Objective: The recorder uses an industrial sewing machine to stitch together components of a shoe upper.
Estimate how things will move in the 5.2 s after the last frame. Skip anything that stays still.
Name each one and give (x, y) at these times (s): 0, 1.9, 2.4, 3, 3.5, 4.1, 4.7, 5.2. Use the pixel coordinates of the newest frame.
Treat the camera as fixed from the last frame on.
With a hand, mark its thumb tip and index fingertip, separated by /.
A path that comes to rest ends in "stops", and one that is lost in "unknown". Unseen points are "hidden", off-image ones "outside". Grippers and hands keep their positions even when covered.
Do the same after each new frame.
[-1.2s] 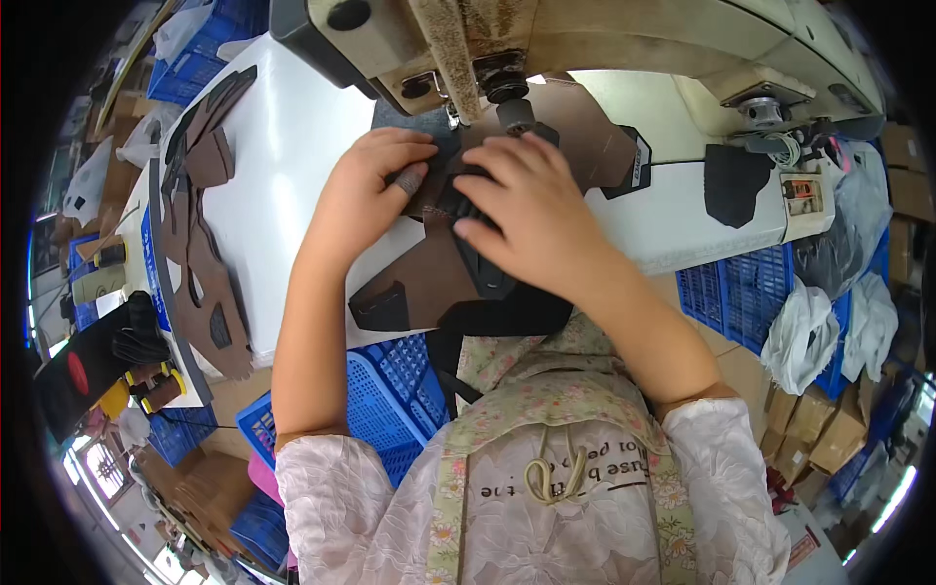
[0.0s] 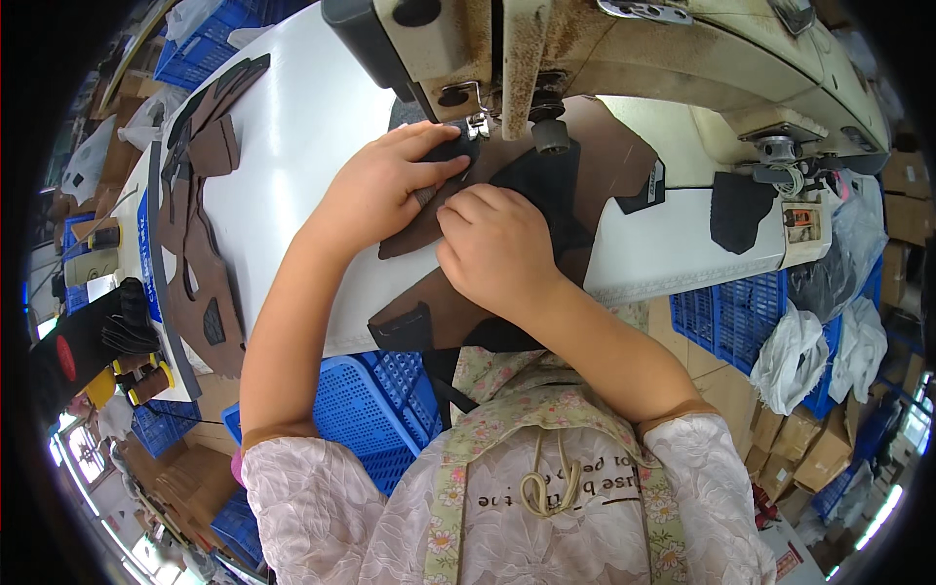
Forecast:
brown and black shoe upper: (519, 212) (524, 196) (531, 190) (534, 188) (531, 187) (529, 178) (530, 166) (524, 155)
left hand: (411, 184)/(459, 166) (430, 170)/(456, 140) (440, 176)/(457, 141) (450, 151)/(460, 123) (452, 149)/(459, 123) (451, 139)/(456, 123) (451, 121)/(457, 112) (454, 119)/(457, 106)
right hand: (444, 242)/(452, 233) (458, 205)/(454, 186) (490, 200)/(488, 200) (456, 230)/(449, 210) (452, 227)/(445, 207) (462, 222)/(453, 198) (459, 213)/(449, 177) (460, 212)/(448, 172)

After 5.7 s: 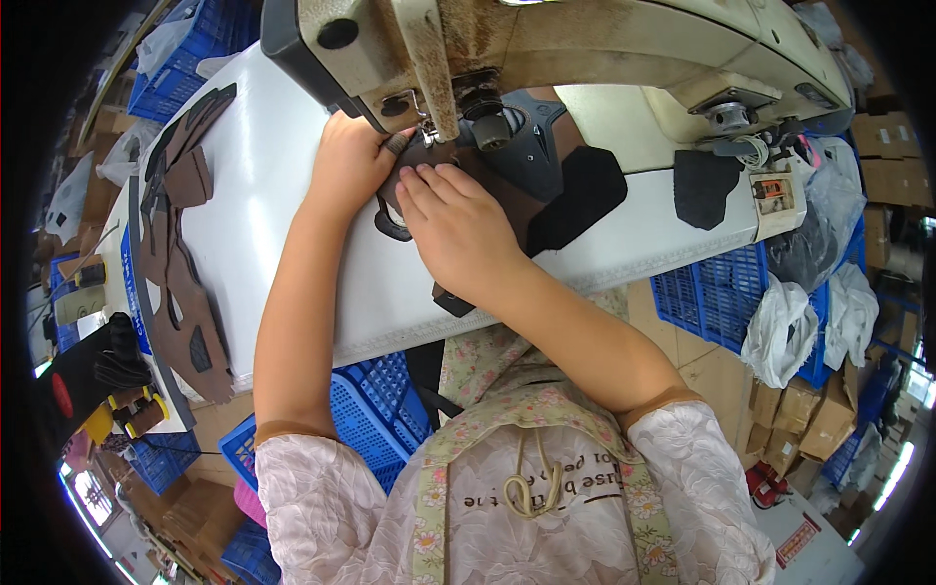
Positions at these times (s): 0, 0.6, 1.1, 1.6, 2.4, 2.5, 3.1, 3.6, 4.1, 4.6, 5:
brown and black shoe upper: (483, 158) (411, 145) (407, 153) (405, 154) (406, 153) (408, 153) (406, 154) (403, 154) (414, 159) stops
gray sewing machine handwheel: hidden hidden hidden (842, 113) (854, 107) (853, 100) (848, 91) hidden hidden hidden hidden
left hand: (409, 130)/(415, 116) (413, 174)/(388, 163) (406, 175)/(389, 148) (406, 171)/(391, 142) (411, 174)/(393, 142) (411, 174)/(394, 142) (410, 171)/(390, 143) (406, 175)/(390, 145) (417, 194)/(400, 147) (389, 228)/(425, 172) (384, 220)/(424, 169)
right hand: (420, 221)/(407, 184) (486, 203)/(459, 180) (674, 152)/(678, 145) (846, 122)/(830, 110) (860, 106)/(839, 96) (859, 96)/(840, 92) (851, 75)/(832, 78) (774, 154)/(764, 115) (475, 194)/(454, 164) (480, 197)/(459, 172) (491, 193)/(461, 172)

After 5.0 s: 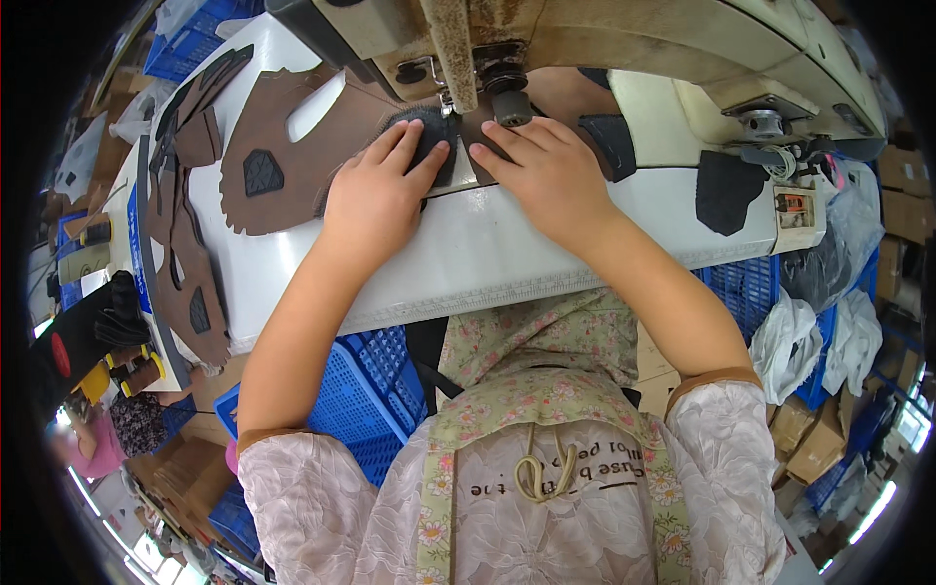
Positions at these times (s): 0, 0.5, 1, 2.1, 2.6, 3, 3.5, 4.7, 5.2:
brown and black shoe upper: (431, 126) (425, 121) (424, 116) (419, 109) (414, 110) (409, 110) (413, 106) (376, 95) (384, 75)
left hand: (396, 191)/(441, 142) (400, 187)/(443, 141) (406, 185)/(442, 142) (408, 173)/(434, 136) (404, 173)/(428, 143) (403, 162)/(429, 135) (419, 151)/(433, 135) (423, 131)/(433, 118) (431, 132)/(443, 117)
right hand: (508, 172)/(479, 148) (508, 174)/(488, 149) (507, 175)/(486, 150) (503, 152)/(481, 134) (496, 140)/(484, 129) (481, 125)/(481, 104) (478, 119)/(480, 98) (486, 111)/(487, 104) (509, 102)/(479, 93)

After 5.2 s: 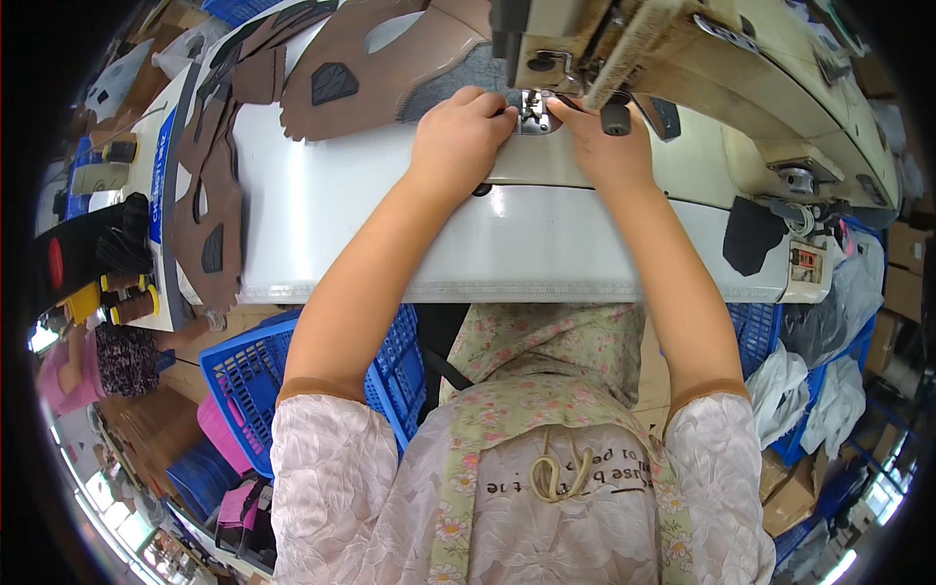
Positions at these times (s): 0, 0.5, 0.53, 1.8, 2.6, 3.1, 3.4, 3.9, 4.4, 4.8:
brown and black shoe upper: (465, 61) (471, 50) (471, 48) (469, 53) (409, 95) (392, 74) (417, 47) (424, 38) (418, 18) (421, 16)
orange thread snips: (806, 263) (806, 263) (806, 263) (806, 263) (789, 255) (728, 314) (480, 145) (551, 198) (472, 133) (466, 107)
left hand: (497, 125)/(511, 114) (514, 131)/(517, 125) (513, 132)/(518, 126) (500, 128)/(516, 115) (443, 120)/(471, 90) (465, 119)/(473, 101) (499, 121)/(507, 109) (480, 102)/(488, 92) (430, 69)/(442, 39) (424, 71)/(437, 41)
right hand: (574, 116)/(549, 101) (591, 117)/(559, 98) (592, 117)/(560, 98) (584, 117)/(556, 100) (792, 267)/(793, 252) (738, 263)/(720, 231) (426, 153)/(554, 63) (503, 172)/(522, 126) (479, 94)/(457, 100) (485, 72)/(466, 78)

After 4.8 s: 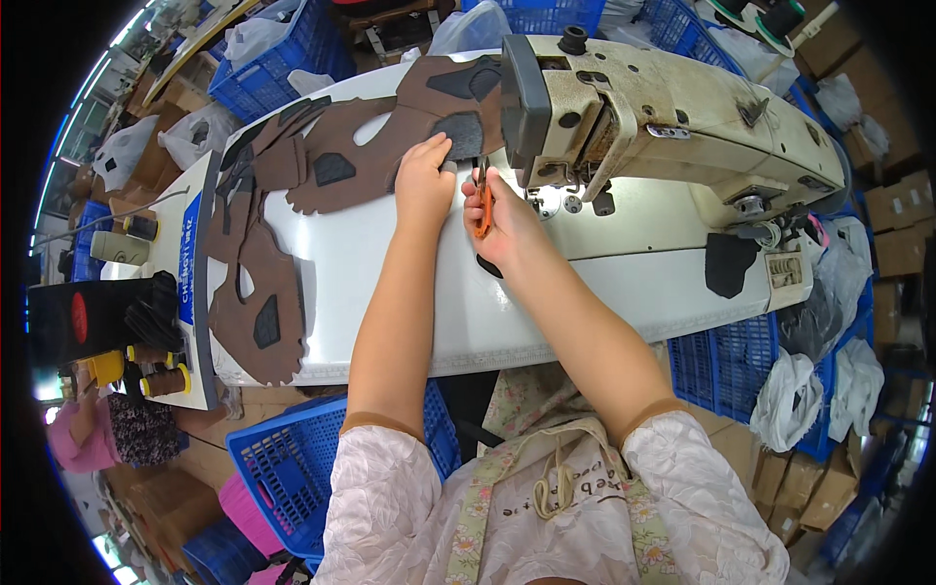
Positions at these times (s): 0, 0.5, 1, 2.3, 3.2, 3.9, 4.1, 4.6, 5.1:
brown and black shoe upper: (431, 120) (419, 121) (359, 157) (409, 33) (257, 543) (597, 359) (600, 364) (570, 351) (557, 353)
orange thread snips: (481, 202) (506, 299) (784, 280) stops
left hand: (439, 170)/(447, 142) (435, 174)/(446, 147) (431, 169)/(430, 156) (323, 86)/(321, 80) (432, 533)/(344, 493) (505, 292)/(477, 240) (520, 276)/(495, 239) (522, 241)/(517, 211) (521, 264)/(523, 227)
right hand: (492, 169)/(477, 176) (487, 257)/(483, 267) (773, 281)/(770, 270) (834, 201)/(848, 216) (376, 545)/(337, 461) (623, 308)/(626, 309) (634, 319)/(644, 332) (604, 295)/(615, 288) (562, 287)/(569, 250)

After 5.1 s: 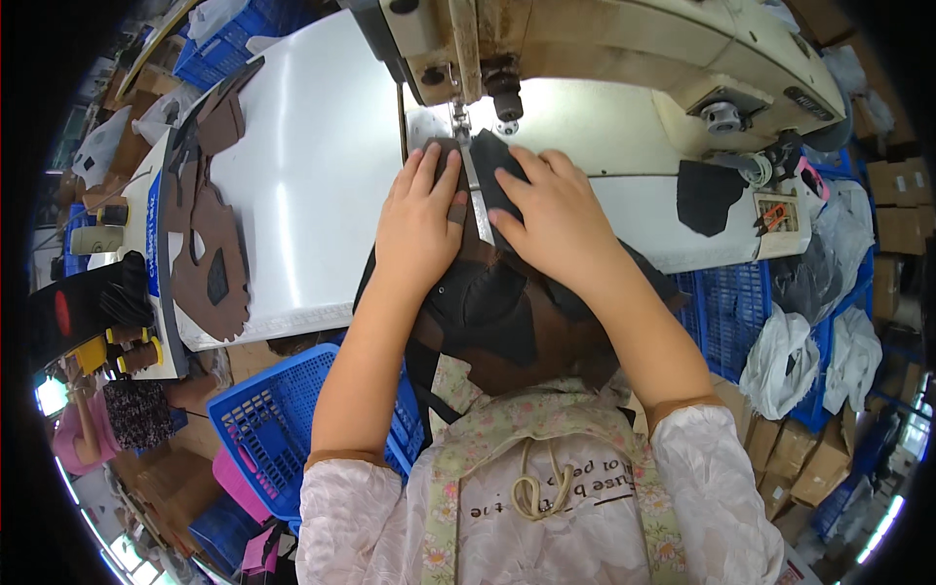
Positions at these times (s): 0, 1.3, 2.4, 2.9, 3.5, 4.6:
brown and black shoe upper: (497, 292) (490, 279) (485, 270) (489, 268) (488, 266) (486, 250)
left hand: (453, 196)/(453, 156) (456, 187)/(458, 144) (455, 182)/(461, 139) (452, 182)/(462, 138) (454, 177)/(448, 143) (452, 179)/(432, 136)
right hand: (498, 217)/(504, 176) (490, 211)/(491, 163) (490, 201)/(491, 155) unknown

